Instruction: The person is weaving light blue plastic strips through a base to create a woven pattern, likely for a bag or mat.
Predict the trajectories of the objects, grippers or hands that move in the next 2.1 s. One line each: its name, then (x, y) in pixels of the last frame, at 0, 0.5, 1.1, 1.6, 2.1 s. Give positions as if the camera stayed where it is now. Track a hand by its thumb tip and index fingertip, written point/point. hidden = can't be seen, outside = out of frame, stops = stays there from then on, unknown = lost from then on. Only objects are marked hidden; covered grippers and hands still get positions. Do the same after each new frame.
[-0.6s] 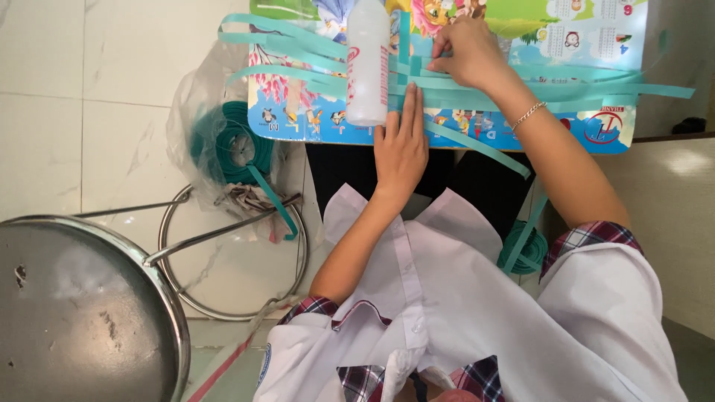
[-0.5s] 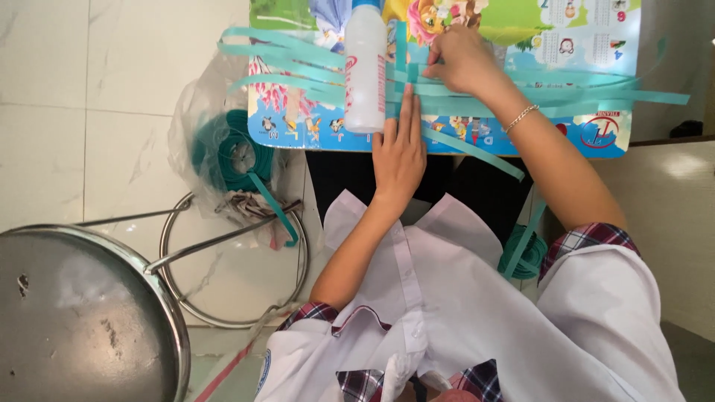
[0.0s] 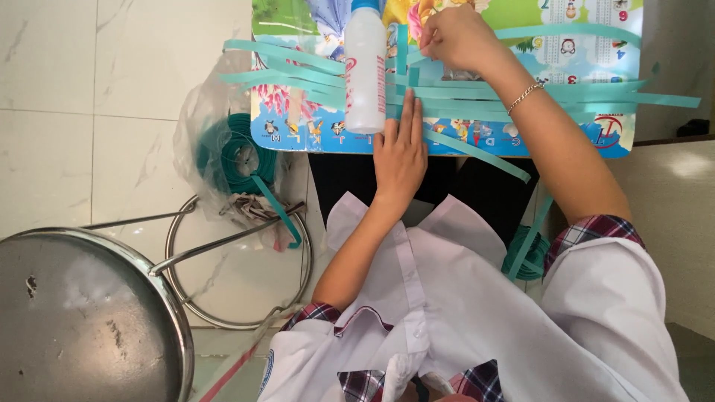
long light blue plastic strip: (429, 51) (425, 67) stops
short light blue plastic strip: (412, 83) (412, 83) (412, 110) (411, 107) (410, 99)
left hand: (412, 134)/(416, 99) (426, 130)/(417, 96) (407, 166)/(407, 154) (403, 150)/(410, 153) (401, 131)/(408, 137)
right hand: (425, 49)/(426, 49) (426, 64)/(424, 62) (417, 87)/(421, 62) (416, 110)/(421, 75) (416, 101)/(421, 80)

